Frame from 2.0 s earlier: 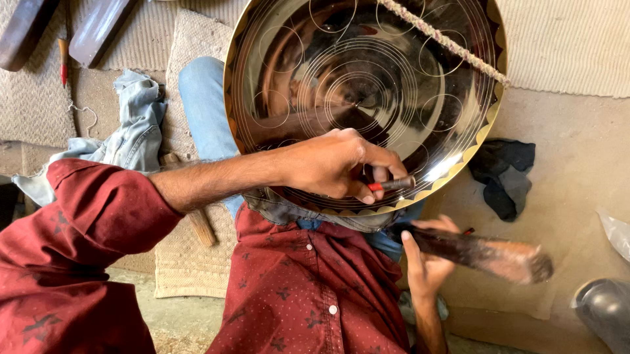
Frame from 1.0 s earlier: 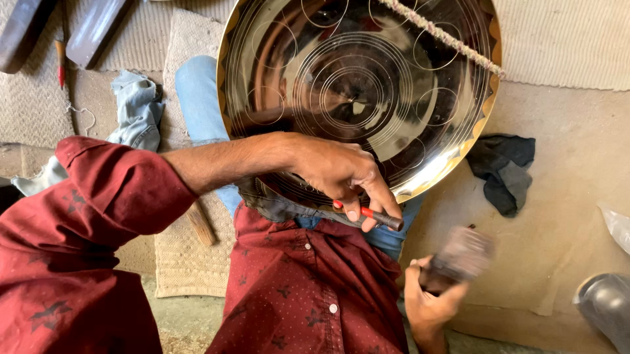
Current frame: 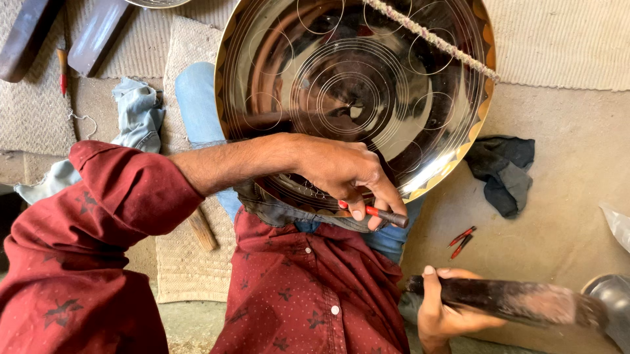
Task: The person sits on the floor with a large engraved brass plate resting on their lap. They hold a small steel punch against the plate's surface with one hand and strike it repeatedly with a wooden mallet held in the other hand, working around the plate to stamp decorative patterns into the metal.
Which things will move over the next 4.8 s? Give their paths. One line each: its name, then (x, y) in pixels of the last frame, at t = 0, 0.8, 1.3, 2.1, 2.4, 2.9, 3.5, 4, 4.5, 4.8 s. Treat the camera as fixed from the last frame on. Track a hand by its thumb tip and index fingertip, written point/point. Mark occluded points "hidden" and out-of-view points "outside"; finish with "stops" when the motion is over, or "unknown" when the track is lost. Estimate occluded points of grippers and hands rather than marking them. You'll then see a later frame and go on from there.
steel punch with red band: (376, 212) (380, 210) (342, 158) (366, 168) (369, 180) (342, 159) (383, 183) (384, 218) (384, 210) (385, 216)
dark wooden mallet: (502, 300) (427, 235) (448, 188) (459, 163) (435, 194) (513, 109) (456, 198) (452, 249) (474, 259) (453, 249)
left hand: (359, 221)/(410, 221) (360, 212)/(411, 214) (344, 179)/(342, 133) (361, 189)/(377, 150) (360, 195)/(384, 165) (347, 177)/(337, 140) (372, 198)/(398, 164) (364, 221)/(415, 219) (363, 209)/(418, 211) (367, 222)/(418, 222)
right hand: (432, 269)/(496, 285) (411, 262)/(445, 247) (450, 215)/(476, 182) (476, 212)/(486, 144) (461, 238)/(462, 185) (481, 179)/(545, 95) (468, 238)/(492, 185) (431, 258)/(451, 255) (432, 264)/(502, 256) (435, 267)/(473, 260)

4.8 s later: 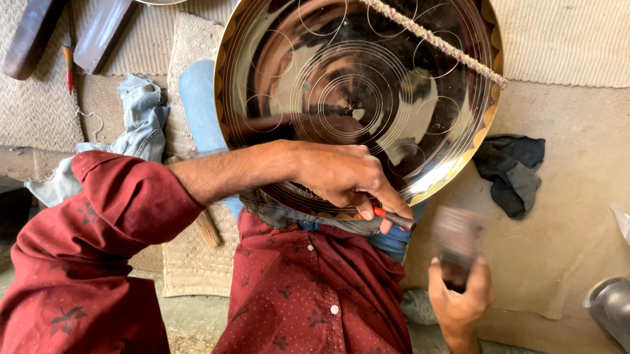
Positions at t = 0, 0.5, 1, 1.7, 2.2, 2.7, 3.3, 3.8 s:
steel punch with red band: (388, 216) (383, 169) (349, 158) (340, 155) (372, 160) (398, 191) (400, 209) (399, 200)
dark wooden mallet: (457, 249) (460, 222) (521, 128) (502, 89) (465, 136) (461, 207) (513, 270) (478, 239)
left hand: (369, 222)/(421, 224) (362, 175)/(402, 162) (353, 176)/(348, 139) (352, 169)/(334, 140) (367, 175)/(375, 138) (372, 197)/(421, 176) (381, 212)/(432, 212) (372, 201)/(421, 194)
right hand: (439, 266)/(476, 261) (433, 252)/(482, 220) (484, 200)/(554, 134) (498, 159)/(530, 66) (493, 197)/(487, 118) (475, 245)/(491, 204) (449, 261)/(520, 262) (439, 249)/(475, 238)

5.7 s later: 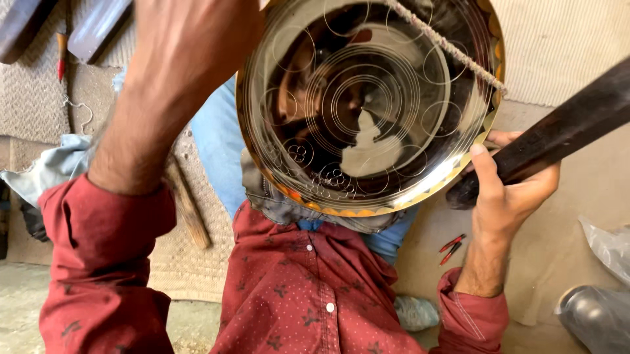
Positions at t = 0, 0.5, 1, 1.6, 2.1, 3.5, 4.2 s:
steel punch with red band: hidden hidden hidden (373, 159) (381, 171) (345, 150) (328, 150)
dark wooden mallet: (551, 136) (563, 112) (535, 183) (499, 197) (534, 233) (438, 143) (417, 127)
right hand: (476, 152)/(510, 144) (466, 158)/(494, 156) (434, 201)/(462, 196) (431, 232)/(470, 210) (461, 238)/(521, 226) (460, 193)/(468, 134) (478, 177)/(449, 107)

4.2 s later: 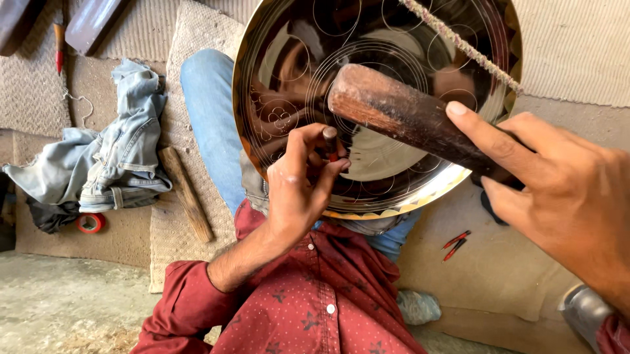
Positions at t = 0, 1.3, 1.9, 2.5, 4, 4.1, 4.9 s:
steel punch with red band: (331, 147) (388, 178) (378, 215) (387, 196) (327, 151) (321, 142) (346, 143)
dark wooden mallet: (423, 125) (466, 195) (444, 265) (488, 257) (410, 140) (411, 119) (446, 122)
left hand: (341, 159)/(323, 129) (366, 181)/(407, 167) (357, 210)/(405, 221) (370, 196)/(419, 199) (338, 154)/(319, 133) (339, 152)/(318, 132) (349, 156)/(345, 126)
right hand: (486, 177)/(457, 105) (447, 231)/(492, 186) (417, 242)/(444, 243) (432, 242)/(482, 247) (495, 174)/(436, 109) (494, 170)/(445, 100) (499, 180)/(497, 101)

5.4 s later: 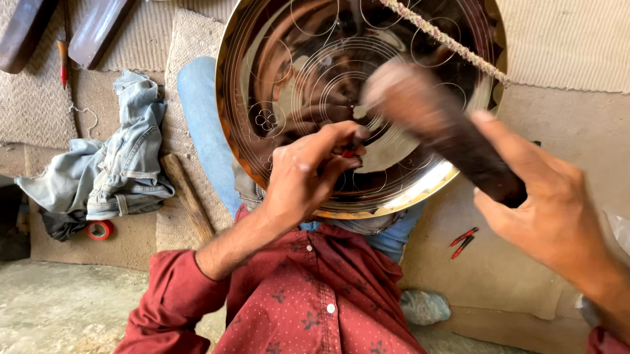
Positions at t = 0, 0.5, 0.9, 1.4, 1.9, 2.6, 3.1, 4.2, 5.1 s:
steel punch with red band: (353, 146) (378, 172) (372, 162) (355, 166) (334, 171) (334, 145) (345, 144) (386, 204) (389, 200)
dark wooden mallet: (445, 133) (438, 189) (457, 196) (495, 249) (494, 233) (450, 145) (451, 115) (431, 227) (427, 229)
left hand: (349, 156)/(356, 128) (366, 182)/(400, 157) (370, 170)/(401, 156) (377, 349)/outside (347, 184)/(344, 170) (344, 160)/(330, 127) (347, 159)/(344, 125) (366, 207)/(413, 204) (374, 200)/(419, 200)
right hand: (490, 189)/(487, 124) (452, 222)/(490, 180) (434, 231)/(481, 195) (424, 216)/(452, 211) (419, 217)/(440, 206) (439, 197)/(486, 143) (481, 183)/(477, 113) (428, 249)/(449, 241) (416, 249)/(448, 237)

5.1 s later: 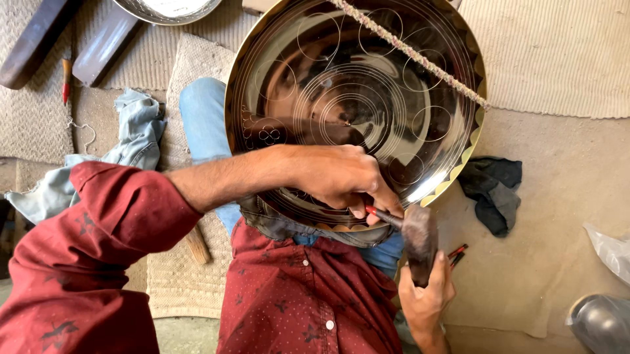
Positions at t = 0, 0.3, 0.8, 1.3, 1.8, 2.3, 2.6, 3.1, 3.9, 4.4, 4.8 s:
steel punch with red band: (383, 215) (368, 179) (372, 196) (375, 208) (372, 211) (352, 165) (327, 161) (317, 168) (320, 169) (354, 183) (361, 215)
dark wooden mallet: (419, 246) (438, 240) (433, 237) (425, 249) (436, 248) (429, 178) (419, 136) (404, 164) (404, 159) (434, 202) (435, 241)
left hand: (368, 215)/(412, 215) (358, 195)/(386, 168) (354, 205)/(394, 191) (356, 213)/(401, 208) (356, 214)/(397, 209) (333, 179)/(355, 152) (326, 176)/(329, 144) (326, 177)/(312, 149) (325, 185)/(320, 151) (334, 200)/(363, 166) (339, 219)/(381, 202)
right hand: (409, 266)/(440, 253) (409, 259)/(457, 243) (408, 259)/(447, 241) (399, 264)/(448, 255) (412, 257)/(458, 244) (452, 222)/(461, 173) (463, 193)/(449, 134) (473, 202)/(423, 147) (455, 211)/(436, 145) (441, 254)/(463, 194) (409, 272)/(447, 233)

